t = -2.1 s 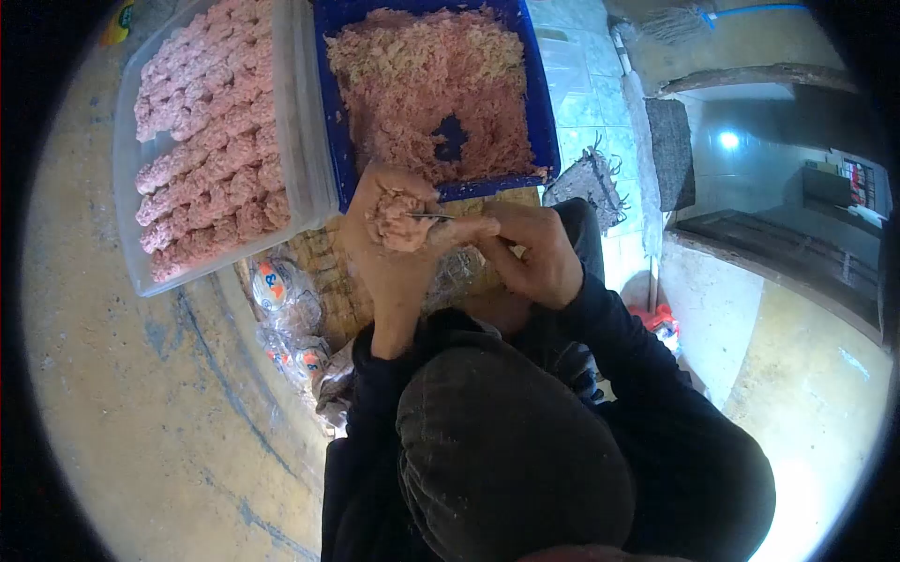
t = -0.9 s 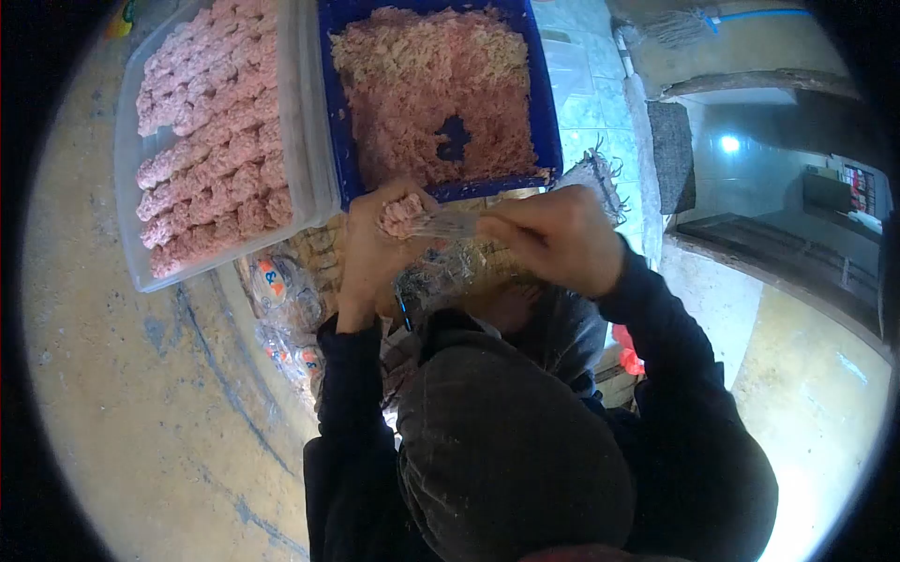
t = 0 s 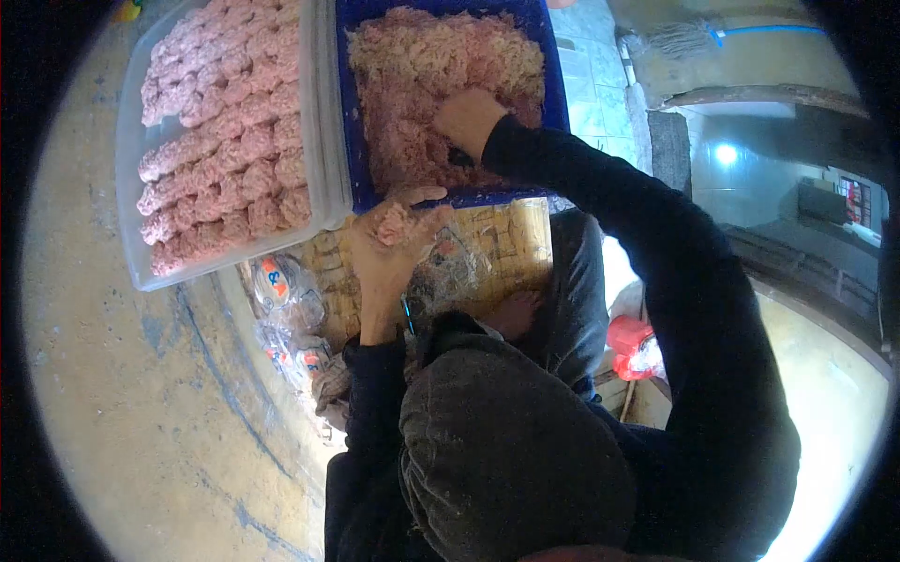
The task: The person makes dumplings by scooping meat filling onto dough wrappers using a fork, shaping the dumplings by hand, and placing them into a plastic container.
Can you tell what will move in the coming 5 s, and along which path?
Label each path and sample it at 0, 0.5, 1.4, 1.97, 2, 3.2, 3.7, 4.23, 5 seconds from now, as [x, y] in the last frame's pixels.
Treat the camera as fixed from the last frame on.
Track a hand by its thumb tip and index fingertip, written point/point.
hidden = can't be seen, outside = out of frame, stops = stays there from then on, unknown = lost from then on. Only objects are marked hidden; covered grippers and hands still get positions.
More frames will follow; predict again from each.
metal fork: [497, 199] [503, 176] [473, 220] [496, 222] [499, 224] [535, 208] [526, 235] [502, 150] hidden
meat-filled dumpling: [392, 223] [424, 198] [425, 229] [434, 223] [436, 222] [125, 135] [157, 119] [162, 121] [174, 126]
left hand: [441, 220]/[425, 192] [463, 210]/[448, 173] [489, 240]/[457, 223] [495, 249]/[479, 196] [494, 252]/[477, 195] [125, 157]/[111, 135] [156, 128]/[147, 108] [190, 140]/[174, 107] [410, 263]/[414, 248]
right hand: [453, 126]/[458, 123] [528, 191]/[493, 160] [509, 230]/[467, 205] [539, 245]/[509, 219] [545, 245]/[515, 218] [565, 227]/[543, 198] [547, 246]/[529, 216] [517, 159]/[520, 150] [459, 121]/[457, 112]

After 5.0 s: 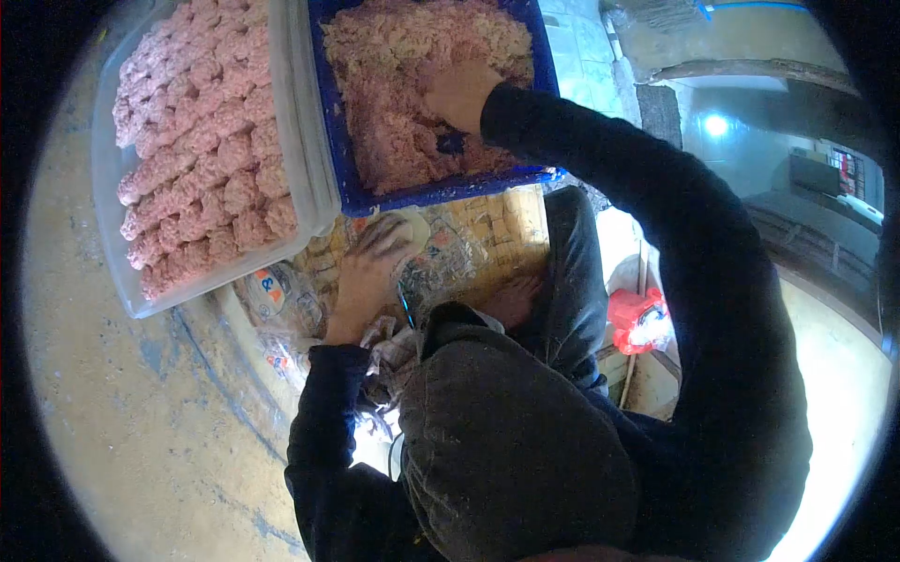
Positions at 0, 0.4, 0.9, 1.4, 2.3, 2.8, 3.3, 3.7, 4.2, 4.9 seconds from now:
metal fork: hidden hidden hidden hidden [477, 184] [497, 224] [483, 198] [465, 216] [526, 273] [535, 229]
dumpling wrapper with meat filling: [398, 233] [395, 233] [405, 254] [412, 257] [438, 180] [430, 219] [419, 192] [418, 187] [427, 265] [375, 259]
left hand: [405, 259]/[407, 242] [390, 243]/[395, 227] [367, 245]/[403, 219] [389, 262]/[399, 254] [404, 173]/[435, 150] [355, 226]/[417, 178] [378, 178]/[410, 141] [378, 187]/[402, 144] [311, 228]/[404, 181] [446, 279]/[413, 225]
right hand: [446, 109]/[443, 99] [437, 124]/[449, 113] [443, 135]/[448, 127] [446, 149]/[458, 143] [517, 238]/[486, 191] [524, 218]/[516, 209] [505, 210]/[505, 204] [491, 228]/[488, 218] [556, 285]/[548, 272] [556, 239]/[547, 237]

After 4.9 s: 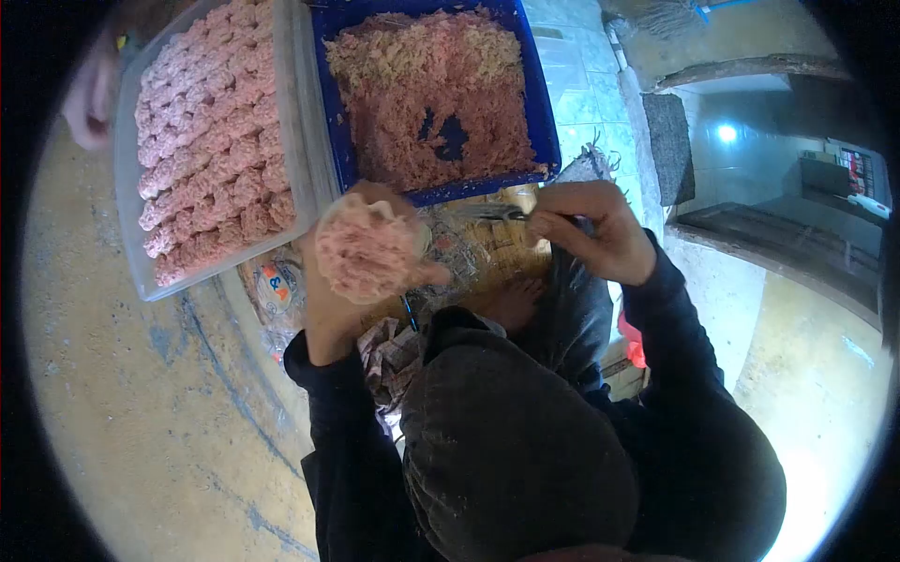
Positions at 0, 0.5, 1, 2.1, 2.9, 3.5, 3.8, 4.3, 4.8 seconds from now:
metal fork: [515, 215] [470, 203] [495, 180] [475, 237] [372, 246] [528, 224] [535, 239] [510, 229] [555, 185]
dumpling wrapper with meat filling: [367, 249] [403, 195] [366, 177] [404, 234] [316, 268] [400, 215] [458, 216] [455, 207] [414, 192]
left hand: [430, 265]/[399, 214] [487, 205]/[438, 174] [437, 194]/[422, 155] [483, 267]/[443, 154] [389, 242]/[313, 221] [462, 215]/[435, 193] [486, 211]/[478, 185] [474, 209]/[456, 181] [462, 200]/[437, 161]
right hand: [534, 224]/[527, 224] [504, 224]/[500, 220] [523, 204]/[526, 202] [504, 241]/[514, 245] [409, 244]/[418, 234] [546, 232]/[544, 225] [556, 251]/[554, 240] [528, 242]/[522, 231] [587, 215]/[570, 189]

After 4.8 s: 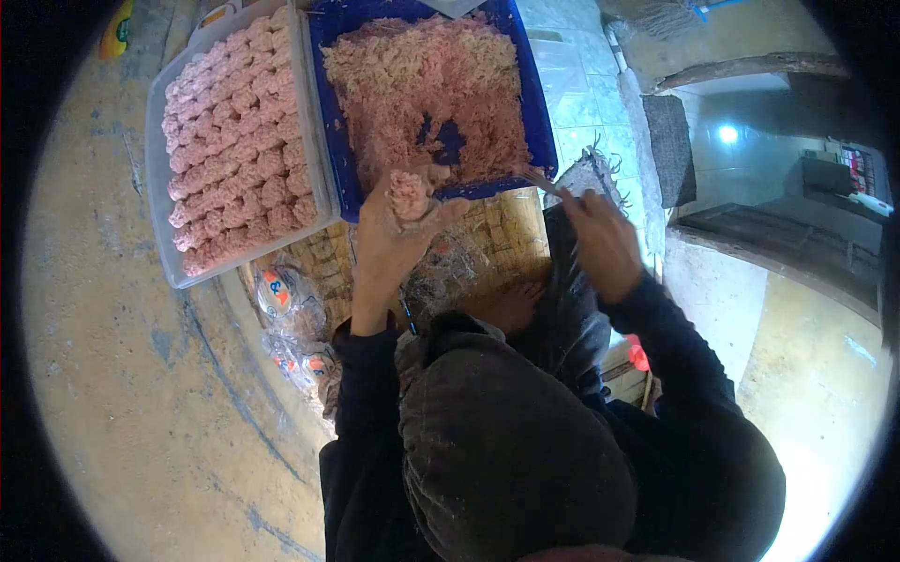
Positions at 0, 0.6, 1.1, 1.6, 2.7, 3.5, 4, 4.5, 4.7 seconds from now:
metal fork: [551, 188] [490, 224] [471, 215] [480, 225] [497, 222] [495, 206] [516, 205] [487, 226] [486, 226]
dumpling wrapper with meat filling: [409, 197] [425, 216] [418, 204] [425, 223] [427, 219] [410, 195] [430, 212] [415, 213] [417, 206]
left hand: [457, 205]/[432, 166] [471, 221]/[452, 203] [462, 223]/[444, 200] [465, 235]/[448, 220] [480, 234]/[466, 188] [468, 196]/[445, 151] [484, 218]/[456, 197] [470, 203]/[448, 195] [479, 210]/[451, 190]
right hand: [583, 217]/[566, 192] [515, 239]/[510, 219] [500, 232]/[501, 218] [522, 233]/[520, 224] [540, 234]/[544, 227] [533, 217]/[533, 217] [551, 215]/[547, 221] [535, 238]/[533, 232] [526, 250]/[521, 238]

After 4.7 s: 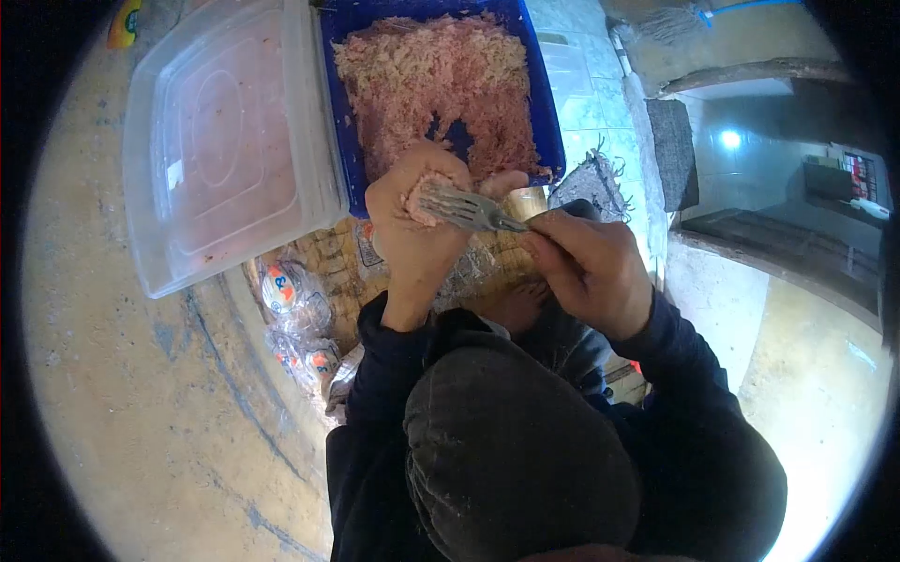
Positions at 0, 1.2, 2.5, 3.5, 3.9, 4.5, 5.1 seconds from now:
metal fork: [499, 221] [451, 154] hidden [462, 227] [467, 224] [497, 205] [524, 147]
dumpling wrapper with meat filling: [430, 200] [291, 207] stops
dumpling wrapper with meat filling: hidden [403, 235] [405, 245] [416, 210] [415, 197] [412, 196] [444, 175]
left hand: [492, 206]/[465, 185] [253, 233]/[267, 186] [389, 259]/[395, 247] [397, 205]/[414, 182] [397, 194]/[414, 167] [410, 188]/[413, 162] [453, 177]/[445, 156]
right hand: [538, 245]/[533, 234] [471, 153]/[474, 150] [419, 169]/[435, 154] [492, 244]/[500, 243] [504, 245]/[505, 238] [532, 229]/[533, 221] [549, 172]/[546, 166]

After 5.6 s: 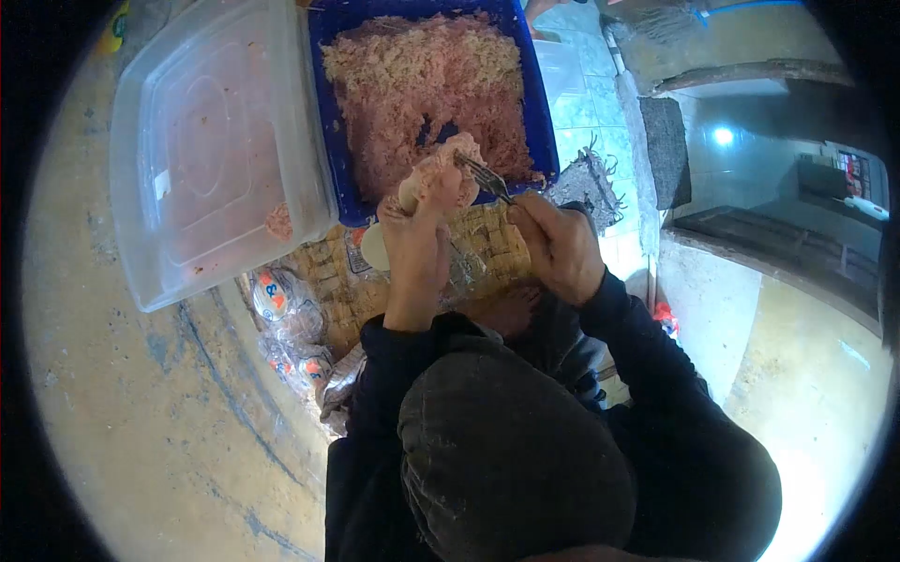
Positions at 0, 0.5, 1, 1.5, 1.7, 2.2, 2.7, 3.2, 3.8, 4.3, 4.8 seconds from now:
metal fork: [501, 191] [529, 137] [533, 173] [577, 187] [525, 179] [501, 142] [491, 206] [468, 212] [515, 220] [565, 212] [564, 196]
dumpling wrapper with meat filling: [440, 178] [440, 177] [460, 175] [424, 185] [445, 181] [421, 194] [442, 189] [419, 187] [412, 195] [461, 188] [482, 194]
left hand: [447, 179]/[443, 160] [438, 162]/[449, 143] [471, 172]/[470, 149] [431, 178]/[429, 147] [452, 173]/[446, 140] [423, 184]/[418, 150] [415, 168]/[439, 145] [388, 183]/[414, 162] [449, 226]/[440, 180] [540, 228]/[511, 172] [531, 228]/[533, 179]
right hand: [520, 223]/[517, 208] [548, 164]/[552, 166] [551, 196]/[557, 198] [586, 201]/[589, 211] [542, 203]/[546, 204] [522, 160]/[519, 155] [518, 226]/[520, 234] [487, 217]/[501, 223] [546, 242]/[544, 236] [590, 230]/[576, 229] [583, 229]/[579, 219]

